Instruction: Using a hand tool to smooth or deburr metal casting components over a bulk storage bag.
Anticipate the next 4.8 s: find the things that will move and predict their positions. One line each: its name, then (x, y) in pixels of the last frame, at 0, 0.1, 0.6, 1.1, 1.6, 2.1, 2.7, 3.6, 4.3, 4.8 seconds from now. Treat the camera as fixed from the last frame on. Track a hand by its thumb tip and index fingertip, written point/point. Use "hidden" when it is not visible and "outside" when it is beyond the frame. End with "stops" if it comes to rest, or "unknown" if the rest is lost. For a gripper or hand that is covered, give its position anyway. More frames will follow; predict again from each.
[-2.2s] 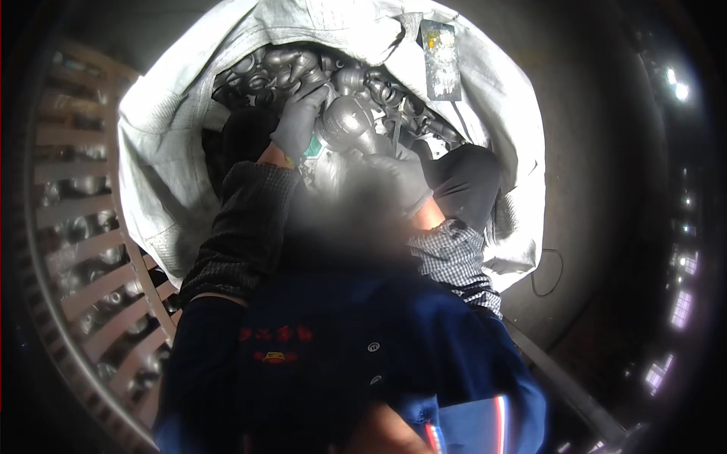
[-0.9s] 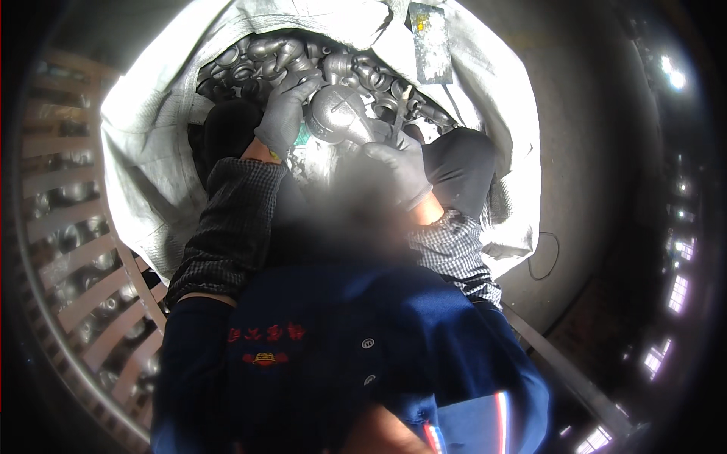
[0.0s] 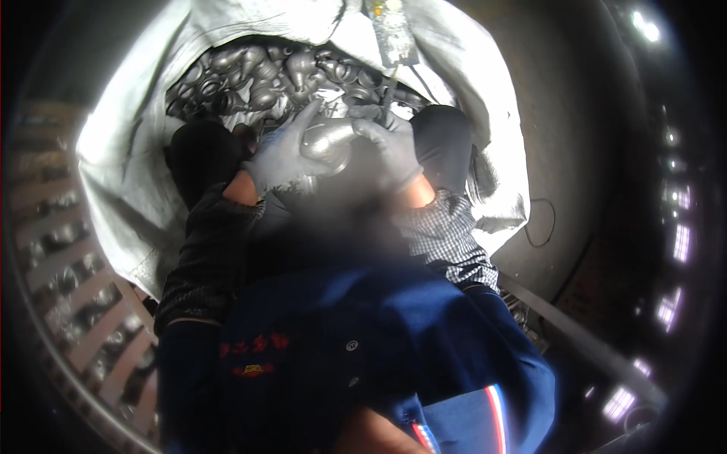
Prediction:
slim metal hand file: (389, 96) (385, 95) (340, 122) (331, 123) (329, 135) (326, 116) (321, 130) (324, 126) (326, 118) (321, 123)
grey metal casting with side spouts: (329, 141) (326, 134) (306, 116) stops
left hand: (328, 170)/(319, 102) (326, 163)/(314, 100) (313, 138)/(286, 85) stops
right hand: (356, 124)/(354, 114) (356, 121)/(354, 106) (355, 143)/(349, 120) (352, 147)/(339, 120) (346, 154)/(336, 135) (351, 142)/(342, 117) (345, 154)/(331, 131) (347, 150)/(333, 127) stops

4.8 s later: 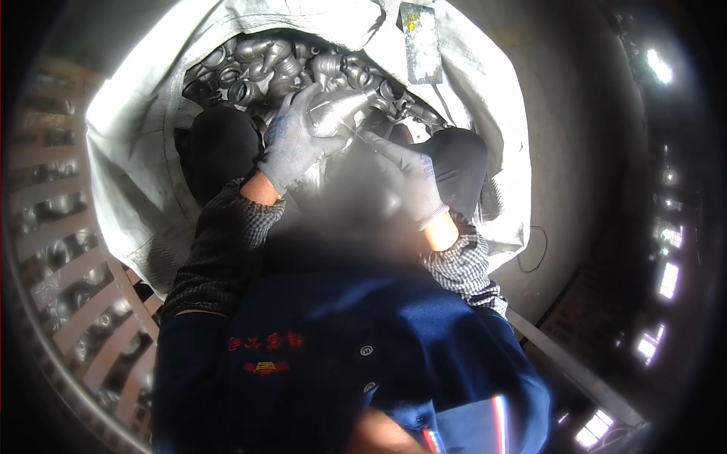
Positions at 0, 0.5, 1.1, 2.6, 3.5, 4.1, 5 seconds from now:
slim metal hand file: (352, 129) (352, 130) (392, 93) (407, 102) stops
grey metal casting with side spouts: (334, 115) (334, 114) (340, 124) (352, 139) (355, 141) (355, 140) (344, 120)
left hand: (341, 139)/(317, 86) (341, 140)/(317, 87) (347, 145)/(330, 91) (356, 132)/(359, 118) (355, 150)/(361, 119) (348, 142)/(358, 117) (306, 93)/(314, 91)
right hand: (377, 160)/(367, 136) (374, 162)/(370, 134) (349, 118)/(387, 82) (381, 116)/(381, 112) (382, 119)/(382, 120) (385, 118)/(383, 115) (393, 106)/(387, 110)

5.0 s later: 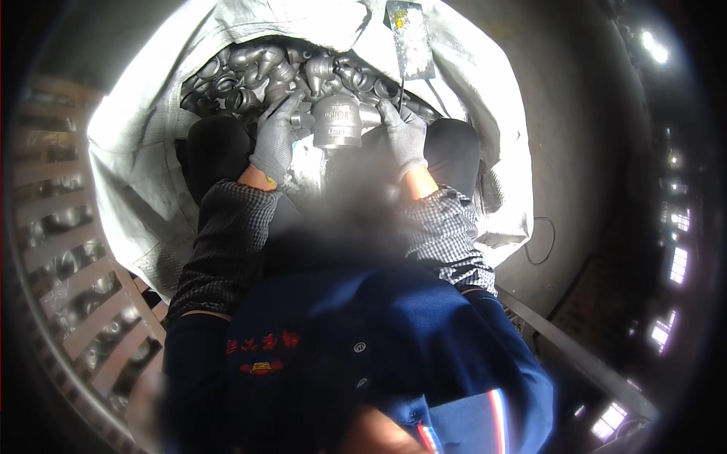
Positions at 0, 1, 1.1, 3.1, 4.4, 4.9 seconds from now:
slim metal hand file: (400, 98) (395, 97) (395, 97) (358, 105) (351, 89) (418, 83)
grey metal casting with side spouts: (239, 100) (239, 100) (239, 100) (239, 100) (299, 78) (335, 104)
left hand: (297, 97)/(305, 94) (290, 98)/(301, 100) (291, 97)/(302, 100) (131, 102)/(133, 90) (298, 91)/(313, 74) (279, 83)/(292, 78)
right hand: (384, 103)/(379, 108) (383, 105)/(377, 131) (383, 106)/(377, 132) (358, 116)/(348, 114) (333, 108)/(350, 79) (390, 102)/(383, 103)

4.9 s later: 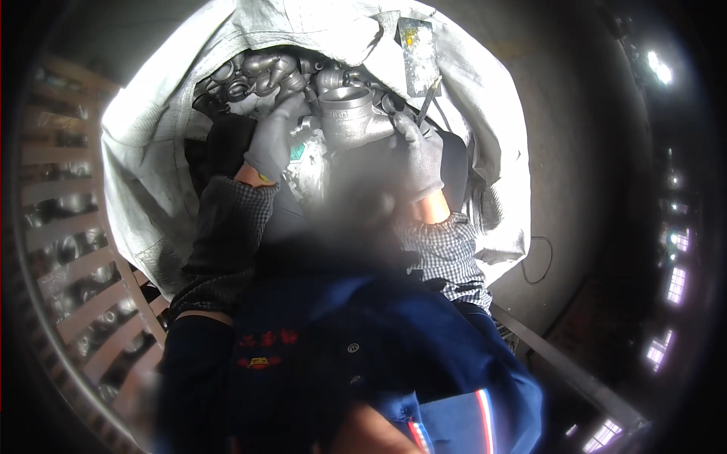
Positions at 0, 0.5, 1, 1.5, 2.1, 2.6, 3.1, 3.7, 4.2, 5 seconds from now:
slim metal hand file: (427, 102) (415, 109) (412, 110) (381, 131) (358, 139) (360, 138) (363, 139) (362, 137) (394, 125) (400, 116)
grey metal casting with side spouts: (346, 117) (349, 114) (348, 133) (346, 131) (344, 124) (344, 119) (343, 119) (346, 121) (345, 130) (349, 147)
left hand: (295, 92)/(307, 89) (306, 112)/(315, 100) (322, 144)/(341, 124) (330, 144)/(342, 129) (329, 138)/(341, 125) (331, 138)/(340, 121) (332, 138)/(337, 118) (330, 139)/(341, 123) (336, 123)/(340, 120) (345, 143)/(348, 134)
right hand: (400, 119)/(393, 120) (398, 122)/(391, 125) (395, 125)/(388, 127) (385, 145)/(380, 131) (375, 163)/(368, 139) (378, 162)/(371, 140) (379, 162)/(371, 141) (379, 162)/(372, 140) (386, 144)/(388, 128) (386, 129)/(379, 130)

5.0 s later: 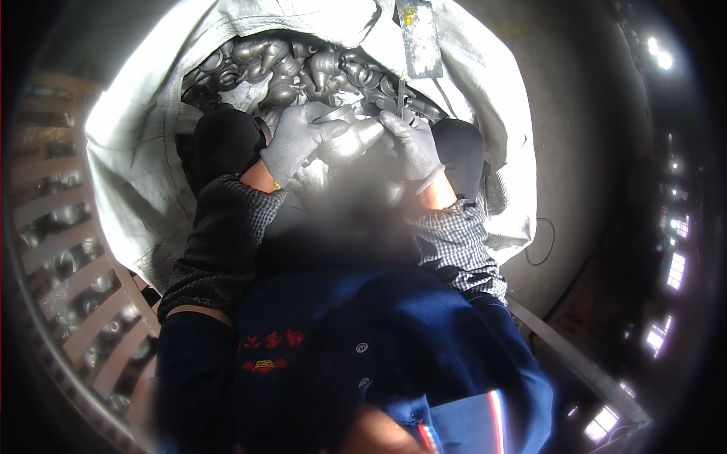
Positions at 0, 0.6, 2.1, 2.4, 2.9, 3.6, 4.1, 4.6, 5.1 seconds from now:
slim metal hand file: (401, 99) (430, 100) (415, 97) (413, 96) (407, 97) (394, 115) (373, 116) (372, 127) (372, 133)
grey metal casting with side spouts: (348, 134) (358, 120) (346, 116) (343, 114) (346, 115) (61, 99) hidden hidden hidden
left hand: (343, 130)/(345, 120) (318, 101)/(324, 97) (307, 94)/(313, 93) (305, 90)/(312, 94) (303, 84)/(312, 87) (33, 144)/(37, 127) unknown
right hand: (386, 113)/(379, 114) (407, 111)/(398, 108) (400, 108)/(388, 126) (398, 106)/(388, 128) (400, 105)/(382, 133) (389, 141)/(376, 127) (383, 145)/(365, 129) (374, 149)/(363, 154) (366, 160)/(353, 157)

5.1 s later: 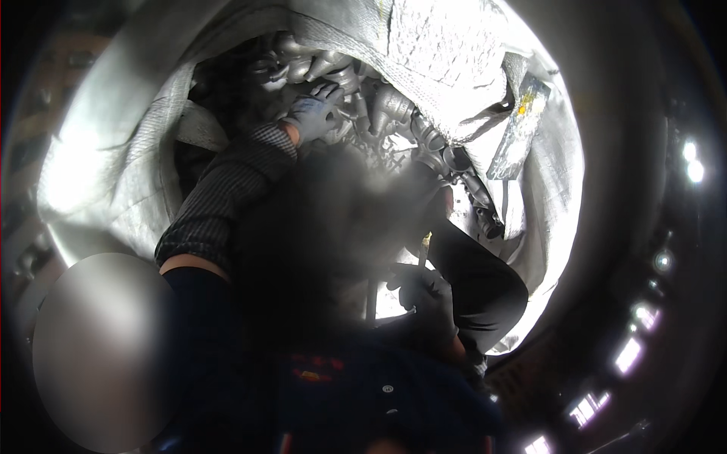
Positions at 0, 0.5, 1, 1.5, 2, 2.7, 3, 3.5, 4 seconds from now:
slim metal hand file: (424, 251) (426, 254) (423, 252) (443, 237) (467, 234) (472, 233) (450, 227) (459, 243) (472, 248)
grey metal casting with side spouts: (326, 100) (319, 129) (345, 142) (412, 182) (407, 230) (418, 232) (421, 224) (421, 259) (407, 235)
left hand: (333, 119)/(338, 90) (326, 153)/(322, 139) (322, 111)/(338, 112) (370, 191)/(384, 175) (385, 269)/(403, 256) (385, 194)/(400, 181) (390, 197)/(419, 187) (403, 216)/(426, 212) (379, 181)/(404, 174)
right hand: (406, 283)/(394, 272) (400, 294)/(395, 276) (407, 288)/(393, 280) (419, 264)/(409, 259) (428, 245)/(422, 237) (436, 247)/(437, 229) (418, 244)/(424, 223) (420, 260)/(412, 251) (437, 260)/(424, 260)

